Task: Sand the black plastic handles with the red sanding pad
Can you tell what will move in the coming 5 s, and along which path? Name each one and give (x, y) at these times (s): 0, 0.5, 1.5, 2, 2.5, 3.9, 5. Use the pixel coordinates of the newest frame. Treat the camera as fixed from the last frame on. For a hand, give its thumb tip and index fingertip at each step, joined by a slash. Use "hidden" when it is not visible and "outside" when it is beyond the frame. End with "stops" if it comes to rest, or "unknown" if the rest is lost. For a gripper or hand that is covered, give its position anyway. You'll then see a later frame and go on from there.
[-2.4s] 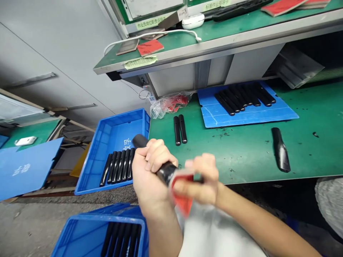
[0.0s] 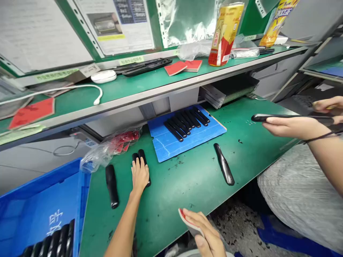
red sanding pad: (190, 222) (239, 189) (144, 181) (138, 235) (88, 242) (132, 212) (104, 238)
black plastic handle: (173, 131) (173, 131) (150, 181) (118, 250) hidden outside outside
left hand: (147, 165)/(142, 159) (178, 128)/(173, 126) unknown
right hand: (197, 241)/(186, 221) (279, 115)/(283, 142) (156, 196)/(151, 182) (141, 236)/(128, 225) outside (119, 234)/(122, 203) outside/(113, 232)

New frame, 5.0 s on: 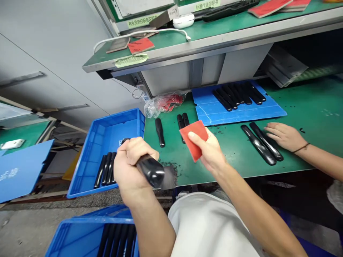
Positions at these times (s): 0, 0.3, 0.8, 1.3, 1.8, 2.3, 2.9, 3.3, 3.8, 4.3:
red sanding pad: (195, 138) (198, 154) (195, 155) (213, 160) (187, 221) (210, 146) (205, 110) (199, 152) (221, 144) (300, 158)
black plastic handle: (144, 163) (149, 163) (136, 166) (170, 161) (165, 157) (176, 175) (178, 183) (178, 174) (173, 141) (190, 132)
left hand: (131, 145)/(129, 156) (140, 141)/(133, 152) (123, 131)/(134, 130) (160, 129)/(167, 124) (154, 131)/(158, 126) (174, 153)/(166, 142) (177, 170)/(175, 158) (176, 153)/(183, 150) (174, 127)/(169, 125) (201, 109)/(196, 106)
right hand: (188, 146)/(194, 141) (195, 155)/(196, 149) (193, 141)/(194, 142) (212, 176)/(202, 146) (187, 226)/(167, 228) (217, 144)/(209, 127) (195, 115)/(204, 103) (198, 182)/(187, 139) (228, 151)/(219, 141) outside/(326, 140)

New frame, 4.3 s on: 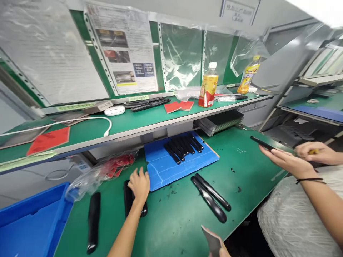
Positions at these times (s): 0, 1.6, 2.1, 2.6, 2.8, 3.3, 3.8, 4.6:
red sanding pad: (213, 241) (144, 234) outside (103, 216) outside outside outside outside
black plastic handle: (172, 153) outside outside outside outside outside outside outside
left hand: (148, 171)/(144, 167) outside unknown
right hand: (233, 219)/(225, 208) (150, 217)/(137, 235) outside (102, 234)/(107, 222) (123, 247)/(111, 235) outside unknown

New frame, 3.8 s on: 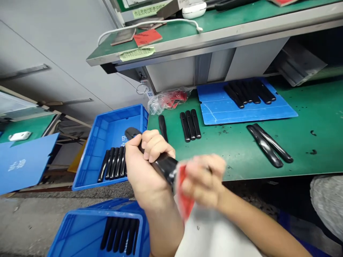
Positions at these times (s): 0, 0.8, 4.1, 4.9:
red sanding pad: (214, 173) (208, 182) (248, 129) (163, 212)
black plastic handle: (154, 156) (157, 150) (201, 119) (201, 119)
black plastic handle: (234, 96) (234, 96) (196, 149) (183, 159)
left hand: (141, 138)/(138, 148) (142, 125)/(156, 111) (193, 142)/(203, 144) (188, 148)/(188, 139)

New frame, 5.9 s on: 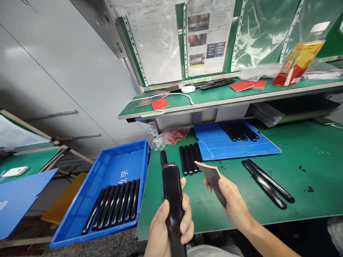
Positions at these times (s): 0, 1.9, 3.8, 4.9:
red sanding pad: (213, 181) (182, 212) (182, 221) (318, 223)
black plastic handle: (174, 209) (161, 190) (147, 174) (169, 162)
black plastic handle: hidden (243, 184) (243, 184) (266, 182)
left hand: (168, 200)/(179, 183) (156, 178)/(149, 184) (148, 161)/(148, 161) (257, 190)/(261, 190)
right hand: (219, 178)/(202, 168) (185, 194)/(181, 182) (185, 251)/(172, 237) (329, 218)/(304, 214)

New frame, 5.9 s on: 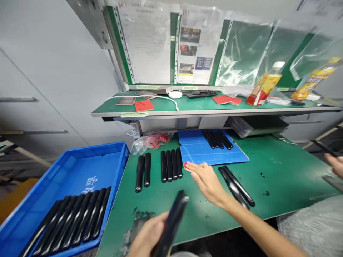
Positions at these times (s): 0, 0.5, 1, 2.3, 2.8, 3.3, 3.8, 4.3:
red sanding pad: (186, 166) (195, 193) (162, 212) (187, 179) (207, 213) (187, 183) (191, 227) outside
black plastic handle: (186, 206) (145, 219) (137, 235) (147, 206) (149, 212) (149, 222) (157, 219) (145, 197)
right hand: (194, 176)/(186, 168) (203, 181)/(185, 182) (169, 217)/(164, 201) (181, 199)/(181, 184) (210, 235)/(208, 198) (188, 199)/(186, 185) (204, 247)/(188, 221) outside

